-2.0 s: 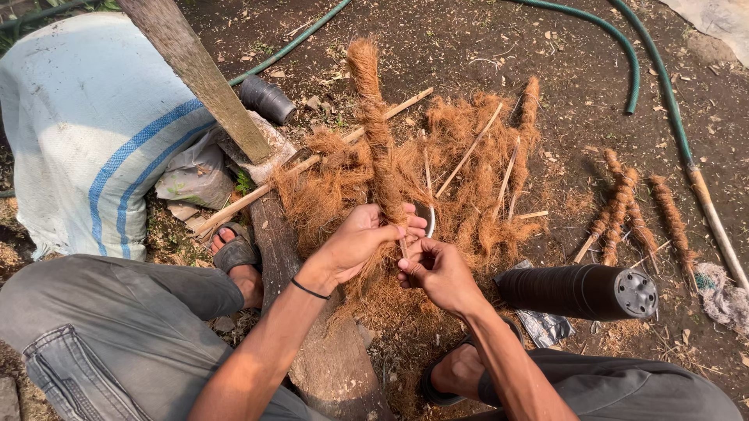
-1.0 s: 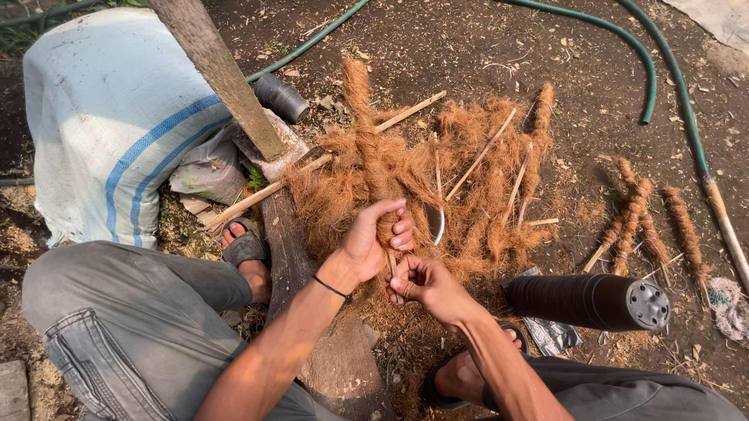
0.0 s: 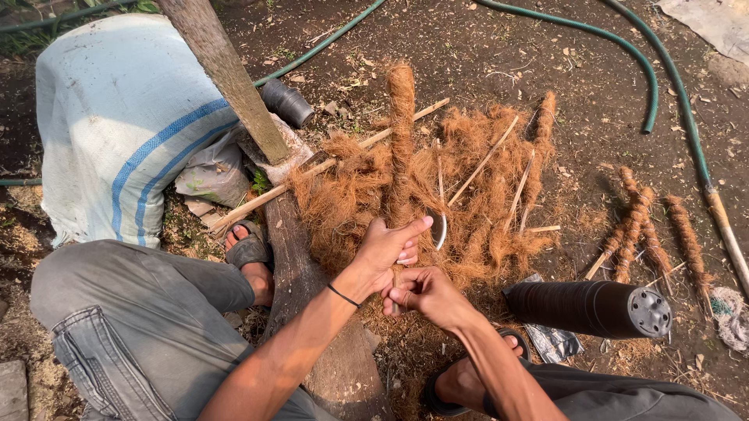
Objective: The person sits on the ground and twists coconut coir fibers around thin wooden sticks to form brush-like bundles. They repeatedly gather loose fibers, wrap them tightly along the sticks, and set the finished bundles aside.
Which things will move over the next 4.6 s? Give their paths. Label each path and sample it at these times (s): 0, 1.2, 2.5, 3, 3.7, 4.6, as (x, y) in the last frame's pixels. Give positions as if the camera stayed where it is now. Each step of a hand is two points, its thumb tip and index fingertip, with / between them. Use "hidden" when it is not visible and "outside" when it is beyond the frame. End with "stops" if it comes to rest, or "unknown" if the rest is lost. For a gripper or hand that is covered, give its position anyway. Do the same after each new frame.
coir-wrapped wooden stick: (400, 181) (391, 184) (296, 148) (323, 158) (354, 169) (493, 261)
left hand: (425, 220)/(406, 237) (417, 222)/(406, 234) (332, 157)/(317, 173) (361, 169)/(338, 188) (393, 193)/(373, 212) (478, 334)/(449, 325)
right hand: (391, 290)/(387, 297) (388, 283)/(378, 289) (432, 302)/(387, 277) (429, 300)/(392, 275) (448, 306)/(407, 259) (586, 251)/(542, 201)

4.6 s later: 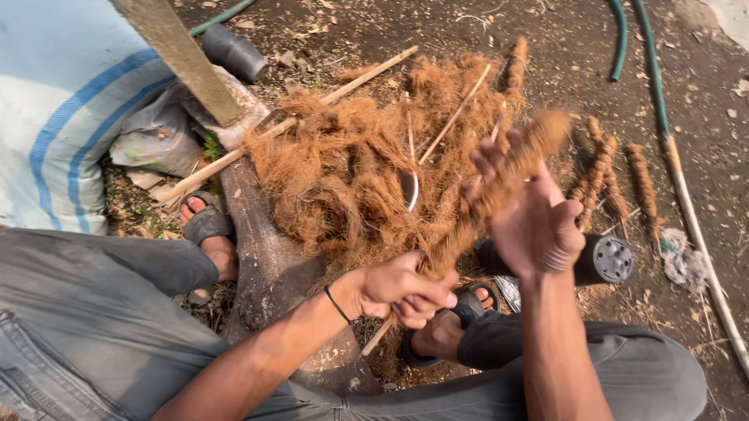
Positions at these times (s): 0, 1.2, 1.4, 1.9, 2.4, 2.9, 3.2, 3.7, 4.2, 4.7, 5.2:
coir-wrapped wooden stick: (470, 225) (480, 232) (483, 227) (490, 227) (477, 235) (471, 220) (473, 220) (469, 234) (460, 216) (448, 213) (448, 220)
left hand: (454, 300)/(424, 292) (457, 317)/(433, 310) (449, 291)/(442, 282) (452, 273)/(445, 246) (456, 267)/(442, 287) (446, 269)/(433, 276) (432, 259)/(429, 250) (453, 307)/(426, 298) (428, 266)/(424, 267) (441, 262)/(433, 264) (451, 286)/(430, 280)
right hand: (570, 210)/(522, 157) (497, 199)/(512, 231) (488, 182)/(504, 218) (503, 178)/(498, 196) (552, 175)/(494, 185) (472, 182)/(483, 212) (472, 184)/(468, 202) (495, 201)/(487, 234) (450, 181)/(458, 208) (447, 173)/(444, 195) (446, 181)/(463, 215)

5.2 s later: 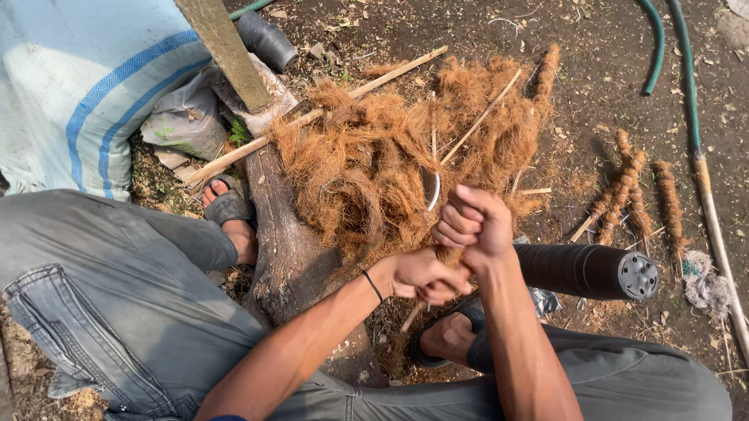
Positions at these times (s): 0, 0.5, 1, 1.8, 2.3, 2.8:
coir-wrapped wooden stick: (468, 222) (466, 207) (489, 231) (478, 221) (475, 228) (470, 202)
left hand: (466, 288)/(445, 281) (436, 247)/(436, 257) (455, 304)/(430, 285) (447, 253)/(438, 256) (457, 292)/(430, 279) (439, 253)/(439, 258)
right hand: (471, 183)/(485, 217) (463, 183)/(458, 202) (578, 178)/(508, 166) (532, 163)/(528, 182) (498, 192)/(487, 219) (459, 177)/(459, 200)

